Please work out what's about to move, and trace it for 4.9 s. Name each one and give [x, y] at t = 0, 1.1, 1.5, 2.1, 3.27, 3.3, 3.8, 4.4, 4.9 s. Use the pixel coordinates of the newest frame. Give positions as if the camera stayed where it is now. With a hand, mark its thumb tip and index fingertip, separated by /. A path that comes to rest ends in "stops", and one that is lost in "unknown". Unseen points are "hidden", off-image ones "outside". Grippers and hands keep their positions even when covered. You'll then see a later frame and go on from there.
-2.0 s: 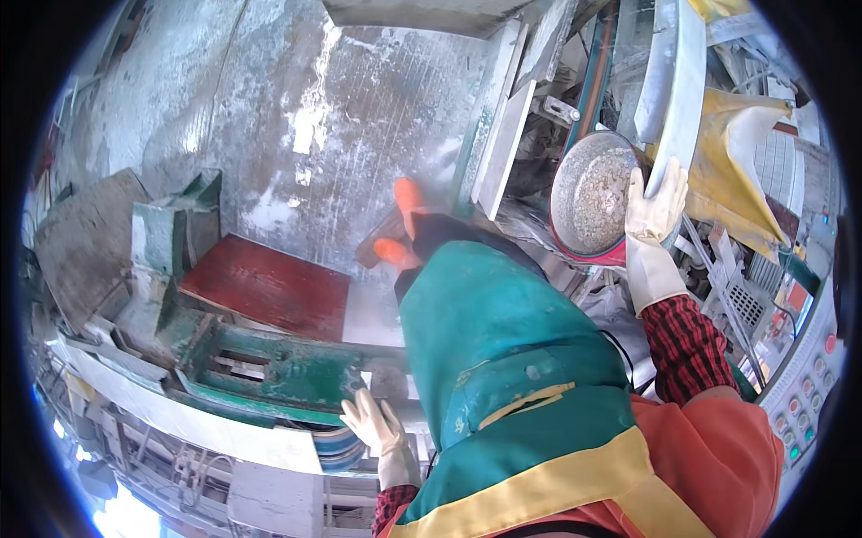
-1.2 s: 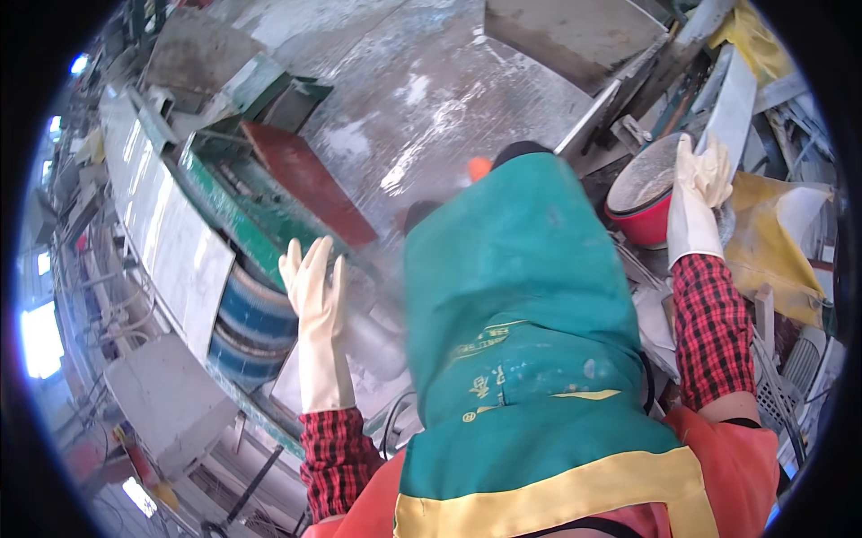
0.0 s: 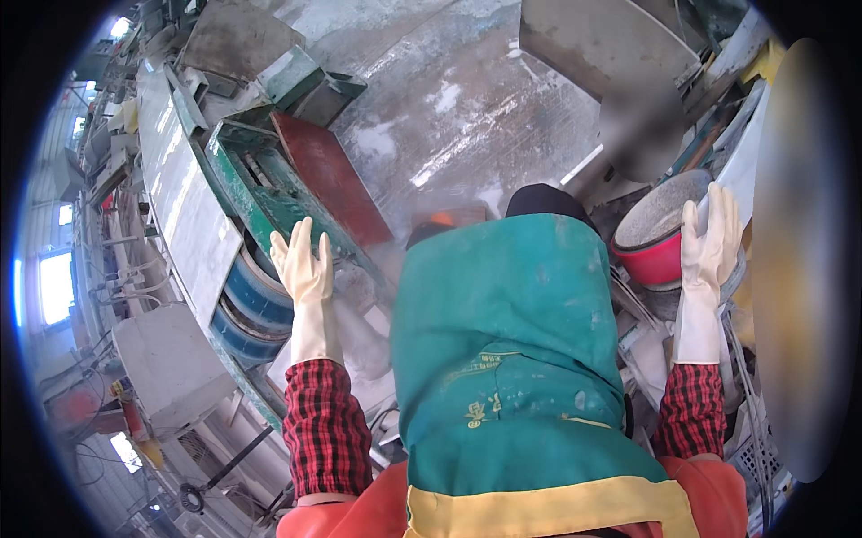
white rectangular marble tile: [735, 182] [739, 157] [315, 83] [242, 290] [237, 283] [237, 284] [233, 283] [237, 274] [236, 274]
left hand: [323, 237]/[306, 219] [262, 225]/[269, 209] [328, 123]/[344, 106] [244, 300]/[241, 293] [237, 293]/[245, 290] [238, 293]/[246, 291] [241, 297]/[248, 283] [241, 295]/[239, 288] [233, 295]/[236, 289]
right hand: [695, 206]/[717, 188] [723, 191]/[745, 167] [434, 109]/[371, 50] [457, 94]/[416, 51] [696, 151]/[702, 129] [699, 151]/[706, 129] [707, 149]/[739, 164] [730, 152]/[752, 165] [727, 158]/[750, 172]

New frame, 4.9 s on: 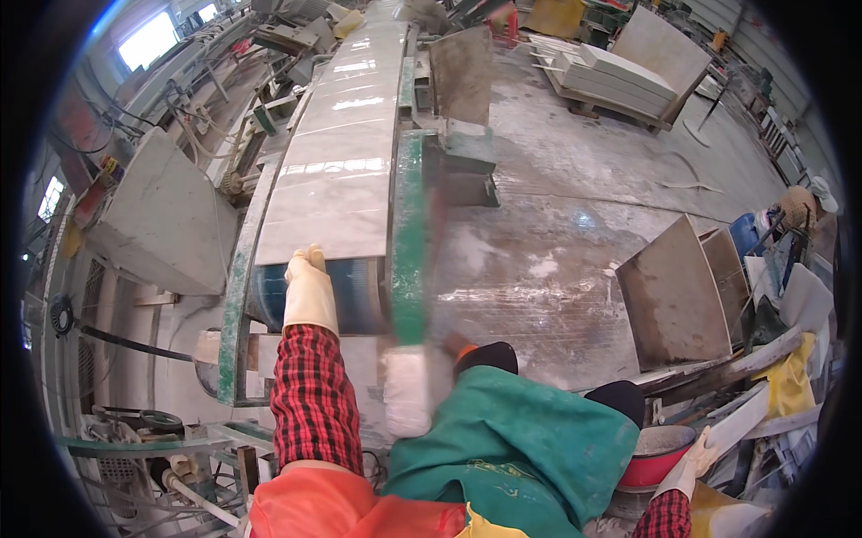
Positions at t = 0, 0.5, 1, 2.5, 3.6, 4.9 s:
white rectangular marble tile: [323, 242] [323, 236] [329, 221] stops
white rectangular marble tile: [734, 424] [736, 423] [748, 420] [329, 267] [319, 261] [321, 260]
left hand: [296, 251]/[301, 248] [299, 248]/[312, 253] [305, 282]/[310, 283] [313, 278]/[313, 269] [303, 270]/[301, 262] [301, 264]/[310, 270]
right hand: [708, 428]/[717, 443] [711, 424]/[719, 441] [736, 420]/[739, 417] [612, 301]/[623, 275] [627, 314]/[638, 295] [616, 320]/[622, 302]

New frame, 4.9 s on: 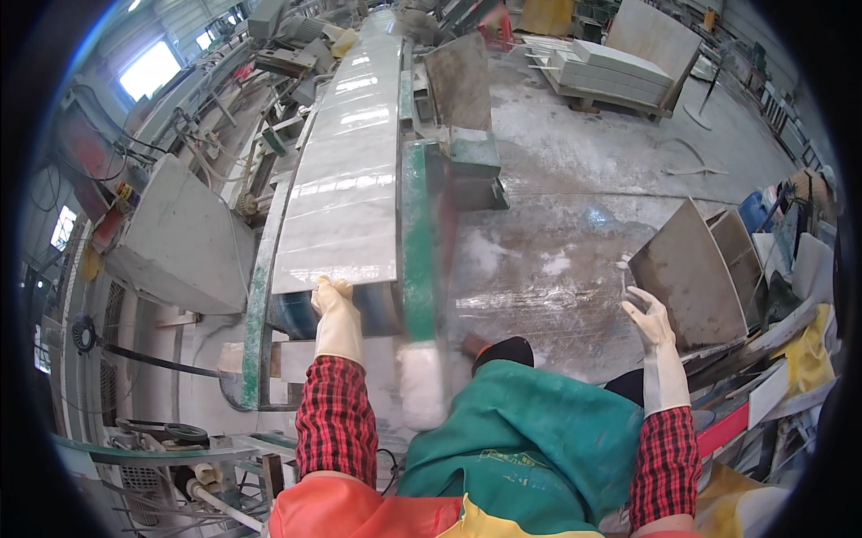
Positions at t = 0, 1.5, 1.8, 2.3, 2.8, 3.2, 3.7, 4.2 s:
white rectangular marble tile: [335, 269] [339, 244] stops
left hand: [317, 274]/[326, 279] [460, 272]/[457, 254] [458, 278]/[456, 265] [454, 276]/[454, 266] [455, 277]/[453, 272] [456, 273]/[454, 270] [441, 268]/[442, 258] [439, 268]/[440, 258]
right hand: [624, 307]/[629, 289] [733, 396]/[747, 397] [734, 401]/[747, 399] [731, 406]/[746, 402] [726, 408]/[743, 404] [715, 415]/[736, 411] [710, 415]/[733, 413] [703, 416]/[728, 414]

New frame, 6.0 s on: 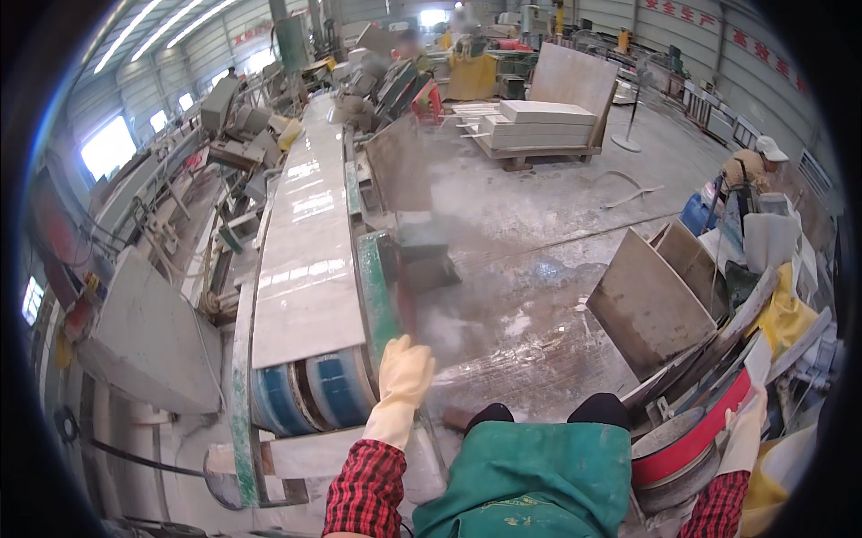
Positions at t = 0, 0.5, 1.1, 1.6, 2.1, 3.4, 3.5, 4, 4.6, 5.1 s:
white rectangular marble tile: [756, 377] [626, 272] [344, 341] [315, 364] [318, 361] [319, 361] [322, 359] [320, 356] stops
left hand: [430, 359]/[428, 356] [499, 322]/[496, 311] [346, 349]/[350, 331] [308, 372]/[305, 368] [311, 369]/[306, 366] [313, 362]/[323, 372] [314, 360]/[324, 374] [303, 366]/[312, 367] [303, 364]/[304, 360] [303, 363]/[307, 361]
right hand: [756, 384]/[751, 388] [639, 328]/[640, 286] [426, 361]/[392, 349] [598, 334]/[603, 305] [605, 340]/[613, 319] [604, 344]/[610, 326] stops

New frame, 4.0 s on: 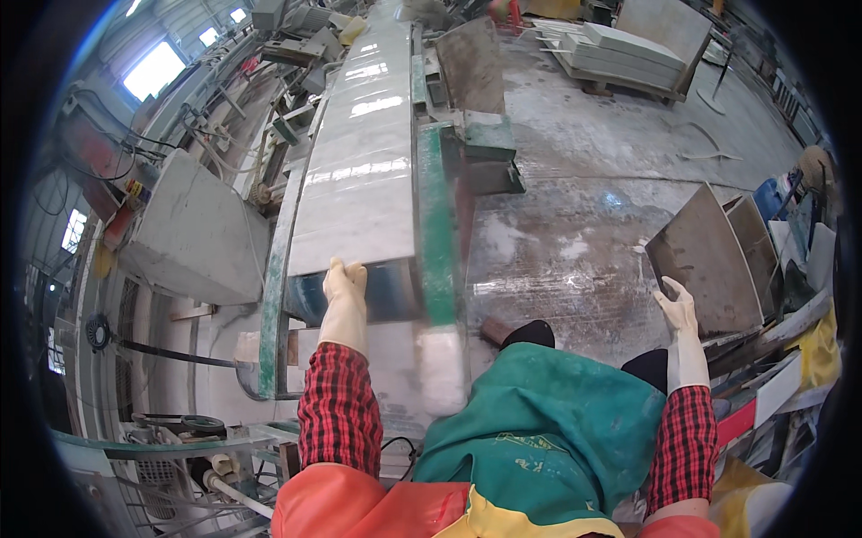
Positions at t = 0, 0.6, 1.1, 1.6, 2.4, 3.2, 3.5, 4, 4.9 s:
white rectangular marble tile: [352, 250] [351, 246] [349, 247] [349, 241] [353, 222] stops
white rectangular marble tile: [778, 389] [778, 389] [778, 389] [778, 389] [778, 389] [757, 409] [757, 416] [771, 327] [663, 236]
left hand: [333, 260]/[343, 261] [335, 258]/[336, 254] [334, 256]/[339, 255] [335, 253]/[348, 259] [473, 259]/[471, 238] [477, 261]/[471, 250] [484, 260]/[477, 250] [481, 262]/[472, 255] [525, 242]/[523, 223]
right hand: [655, 294]/[664, 276] [651, 297]/[658, 279] [652, 291]/[657, 276] [684, 291]/[695, 277] [745, 388]/[762, 392] [725, 408]/[747, 412] [734, 411]/[750, 406] [776, 323]/[772, 329] [640, 270]/[648, 254]

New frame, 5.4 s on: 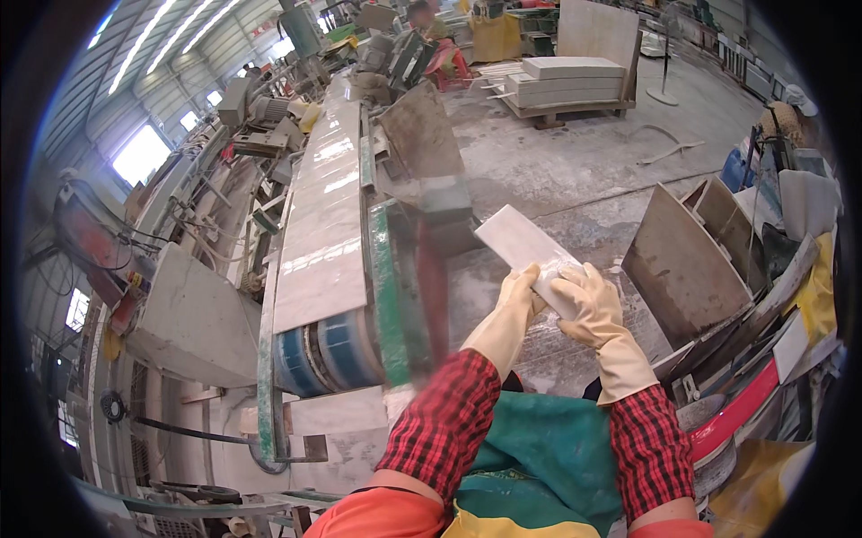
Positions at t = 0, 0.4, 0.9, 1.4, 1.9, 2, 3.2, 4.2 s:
white rectangular marble tile: [533, 258] [389, 250] [324, 336] [326, 331] [325, 330] [327, 328] [324, 319] [324, 319]
left hand: [535, 262]/[541, 258] [370, 262]/[379, 254] [310, 342]/[321, 335] [316, 334]/[329, 330] [317, 335]/[327, 341] [318, 337]/[328, 341] [424, 320]/[417, 300] [410, 312]/[405, 296]
right hand: [566, 321]/[560, 282] [594, 286]/[613, 258] [592, 291]/[604, 266] [597, 296]/[608, 274] [595, 296]/[602, 274] [597, 295]/[604, 273] [738, 375]/[765, 362] [723, 380]/[748, 367]

